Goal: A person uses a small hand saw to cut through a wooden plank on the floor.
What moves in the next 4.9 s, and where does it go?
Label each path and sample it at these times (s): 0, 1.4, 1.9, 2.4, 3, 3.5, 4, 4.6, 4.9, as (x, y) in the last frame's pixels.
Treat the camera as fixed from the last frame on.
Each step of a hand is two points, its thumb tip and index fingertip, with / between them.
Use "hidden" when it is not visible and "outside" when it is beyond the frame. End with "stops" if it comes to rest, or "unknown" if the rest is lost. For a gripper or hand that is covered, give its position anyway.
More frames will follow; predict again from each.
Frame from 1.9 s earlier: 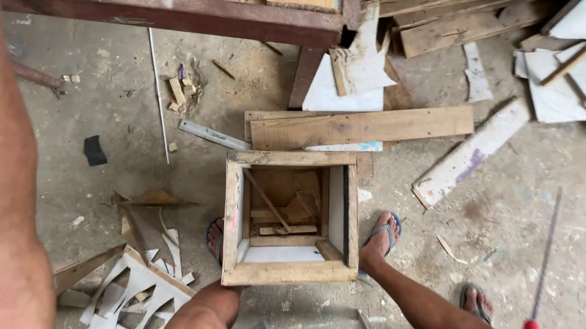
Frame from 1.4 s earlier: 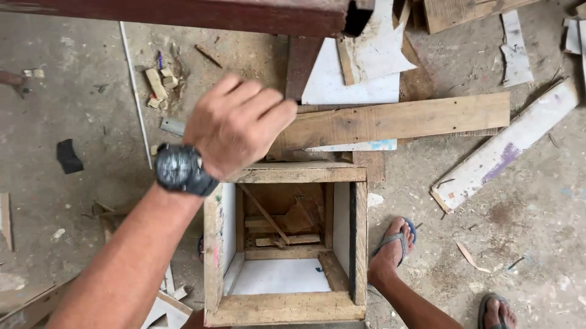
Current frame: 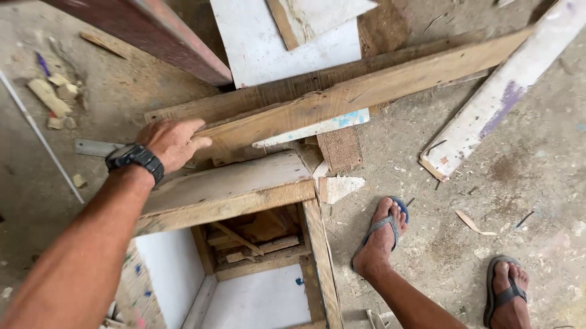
wide wooden plank with nail holes: (357, 94) (280, 192) (279, 201) (285, 211) (291, 217) (285, 221) (288, 232) (280, 230) (275, 242)
small hand saw with red and black handle: hidden outside outside outside outside (339, 326) outside outside outside
left hand: (204, 140)/(198, 127) (167, 262)/(160, 253) (209, 255)/(205, 255) (195, 247)/(186, 242) (211, 242)/(213, 241) (208, 238)/(201, 228) (204, 245)/(206, 251) (224, 231)/(221, 238) (216, 245)/(207, 238)
right hand: (377, 212)/(391, 202) outside outside outside outside outside outside outside outside

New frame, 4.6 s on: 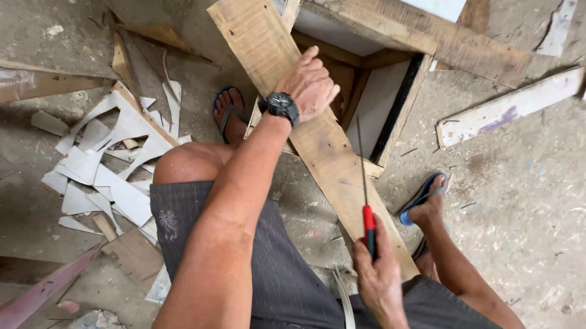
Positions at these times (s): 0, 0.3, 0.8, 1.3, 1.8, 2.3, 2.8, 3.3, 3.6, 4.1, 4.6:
small hand saw with red and black handle: (364, 189) (367, 166) (346, 157) (344, 162) (348, 166) (341, 141) (340, 140) (345, 142) (347, 149) (339, 137) (348, 158)
left hand: (335, 87)/(319, 96) (327, 91)/(318, 85) (313, 107)/(316, 89) (314, 108)/(315, 90) (316, 108)/(317, 87) (315, 109)/(319, 83) (315, 109)/(320, 79) (317, 107)/(322, 79) (315, 109)/(320, 79) (311, 104)/(317, 77) (309, 103)/(318, 76)
right hand: (361, 248)/(376, 218) (374, 224)/(381, 189) (351, 208)/(362, 179) (352, 211)/(359, 182) (359, 212)/(364, 183) (352, 184)/(355, 157) (355, 178)/(355, 152) (358, 183)/(360, 156) (360, 186)/(362, 159) (353, 172)/(356, 146) (362, 201)/(368, 173)

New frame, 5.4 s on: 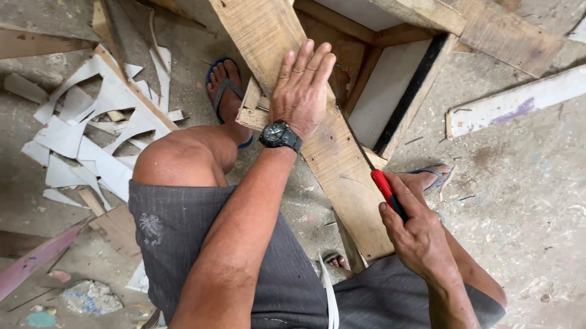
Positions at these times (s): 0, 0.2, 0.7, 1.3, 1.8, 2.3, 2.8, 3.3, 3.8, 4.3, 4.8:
small hand saw with red and black handle: (367, 158) (364, 168) (360, 152) (361, 164) (351, 146) (350, 136) (351, 146) (369, 173) (363, 169) (368, 167) (347, 132)
left hand: (313, 84)/(329, 54) (314, 83)/(328, 53) (315, 84)/(327, 56) (314, 87)/(328, 58) (315, 86)/(325, 57) (318, 88)/(327, 57) (321, 91)/(328, 62) (319, 90)/(326, 62) (322, 86)/(327, 62) stops
right hand: (382, 205)/(383, 175) (379, 216)/(383, 183) (373, 197)/(376, 166) (374, 211)/(382, 179) (367, 190)/(369, 157) (363, 176)/(367, 146) (364, 189)/(370, 158) (383, 220)/(388, 187) (378, 217)/(382, 181) (380, 224)/(387, 190) (360, 181)/(366, 148)

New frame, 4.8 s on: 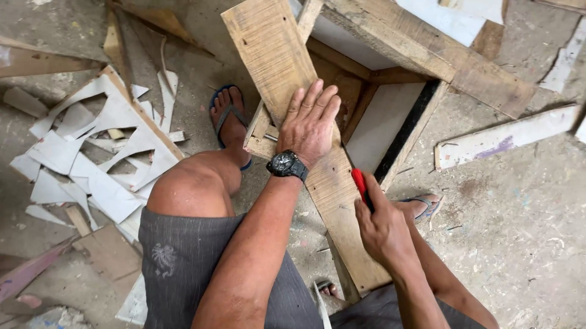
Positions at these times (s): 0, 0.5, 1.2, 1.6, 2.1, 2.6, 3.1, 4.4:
small hand saw with red and black handle: (351, 163) (352, 164) (351, 160) (378, 211) (372, 210) (346, 154) (371, 206) (384, 232)
right hand: (362, 210)/(368, 178) (364, 208)/(369, 178) (358, 198)/(362, 166) (388, 264)/(394, 228) (381, 259)/(388, 225) (352, 195)/(358, 166) (378, 251)/(385, 228) (394, 287)/(400, 255)

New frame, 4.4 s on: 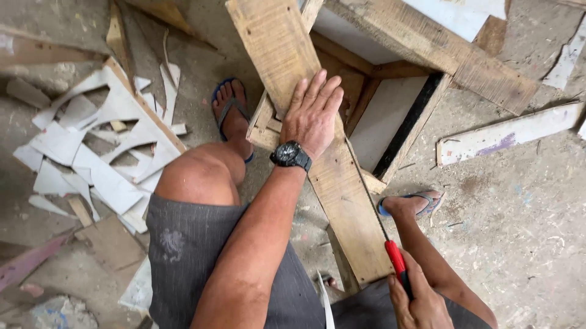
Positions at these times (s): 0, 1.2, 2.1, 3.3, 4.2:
small hand saw with red and black handle: (383, 228) (354, 168) (370, 208) (350, 156) (353, 159)
right hand: (392, 281)/(399, 250) (361, 210)/(364, 185) (381, 256)/(385, 225) (357, 194)/(360, 174) (357, 202)/(360, 177)

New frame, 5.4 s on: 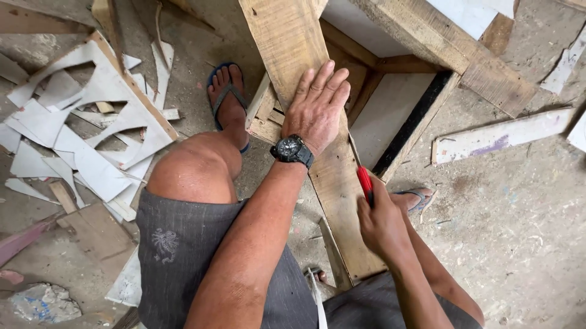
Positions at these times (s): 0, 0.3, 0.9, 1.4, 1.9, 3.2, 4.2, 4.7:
small hand saw with red and black handle: (357, 158) (361, 169) (349, 140) (368, 188) (381, 224) (364, 170) (378, 216) (359, 161)
right hand: (362, 202)/(364, 185) (368, 214)/(372, 185) (357, 185)/(359, 165) (376, 238)/(381, 208) (388, 275)/(394, 247) (370, 222)/(373, 207) (383, 264)/(385, 236) (365, 214)/(371, 210)

